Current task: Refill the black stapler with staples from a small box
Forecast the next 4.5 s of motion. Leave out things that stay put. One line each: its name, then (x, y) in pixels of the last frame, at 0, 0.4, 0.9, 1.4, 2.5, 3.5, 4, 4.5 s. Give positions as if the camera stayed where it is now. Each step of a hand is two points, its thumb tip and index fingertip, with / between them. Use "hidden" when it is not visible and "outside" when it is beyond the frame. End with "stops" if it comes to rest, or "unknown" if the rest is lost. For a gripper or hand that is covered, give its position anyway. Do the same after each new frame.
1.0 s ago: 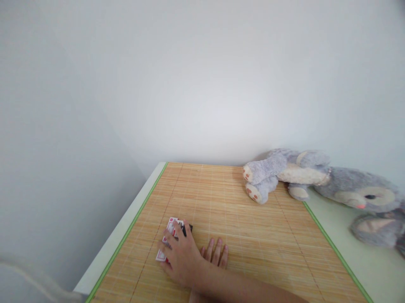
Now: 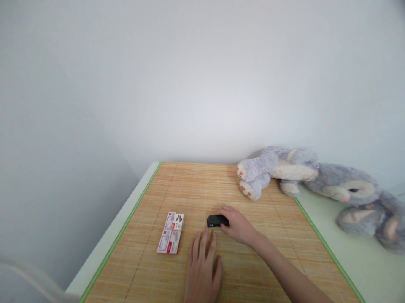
black stapler: (218, 221) (220, 221) (228, 221) (235, 223) stops
red and grey staple box: (173, 242) (173, 242) (173, 242) (173, 242) (223, 254) (229, 246) (226, 246) (235, 246)
left hand: (215, 259)/(216, 237) (221, 250)/(219, 229) (220, 247)/(220, 226) (219, 246)/(220, 225) (220, 263)/(222, 243) (221, 255)/(220, 241) stops
right hand: (226, 225)/(215, 218) (219, 225)/(214, 220) (250, 216)/(246, 211) (267, 226)/(262, 212) (240, 250)/(235, 256) (234, 248)/(230, 247) (232, 244)/(231, 247) (249, 252)/(250, 246)

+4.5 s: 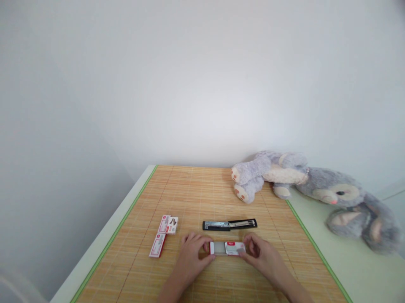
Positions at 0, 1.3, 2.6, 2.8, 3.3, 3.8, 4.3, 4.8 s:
black stapler: (229, 225) (233, 230) (229, 228) (225, 227) (224, 226) (236, 229) (231, 234) (228, 232)
red and grey staple box: (228, 248) (230, 251) (230, 251) (230, 251) (230, 251) (218, 243) (222, 241) (219, 238)
left hand: (214, 258)/(214, 245) (217, 239)/(216, 228) (218, 236)/(219, 225) (219, 237)/(219, 225) (210, 242)/(217, 236) (217, 256)/(226, 236) (225, 256)/(229, 232) (186, 230)/(186, 215)
right hand: (242, 253)/(242, 247) (221, 232)/(218, 232) (242, 228)/(239, 221) (228, 228)/(225, 226) (225, 230)/(221, 225) (231, 224)/(230, 219) (232, 227)/(229, 225) (249, 231)/(244, 227)

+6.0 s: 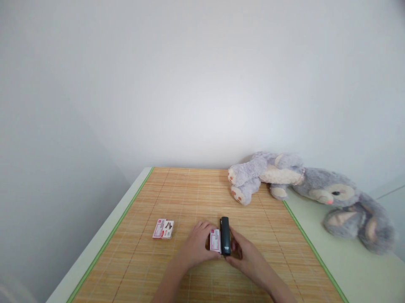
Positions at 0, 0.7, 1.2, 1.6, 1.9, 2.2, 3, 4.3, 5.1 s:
black stapler: (225, 236) (225, 235) (226, 235) (225, 236) (225, 236) (225, 235) (225, 235) (253, 235) (276, 231)
pink and white staple box: (159, 228) (155, 228) (153, 228) (213, 239) (217, 241) (218, 240) (217, 240) (246, 236) (270, 236)
small white box with stapler picture: (168, 229) (168, 229) (168, 229) (168, 229) (168, 229) (168, 229) (202, 221) (240, 223) (263, 219)
left hand: (221, 261)/(220, 233) (185, 243)/(186, 214) (154, 235)/(157, 219) (214, 253)/(218, 230) (221, 257)/(224, 235) (224, 257)/(226, 236) (202, 216)/(201, 213) (248, 236)/(233, 220) (262, 239)/(263, 222)
right hand: (230, 260)/(226, 229) (230, 260)/(228, 227) (229, 259)/(227, 227) (228, 261)/(226, 227) (229, 261)/(223, 232) (227, 257)/(219, 233) (224, 258)/(220, 228) (256, 256)/(247, 234) (277, 252)/(271, 232)

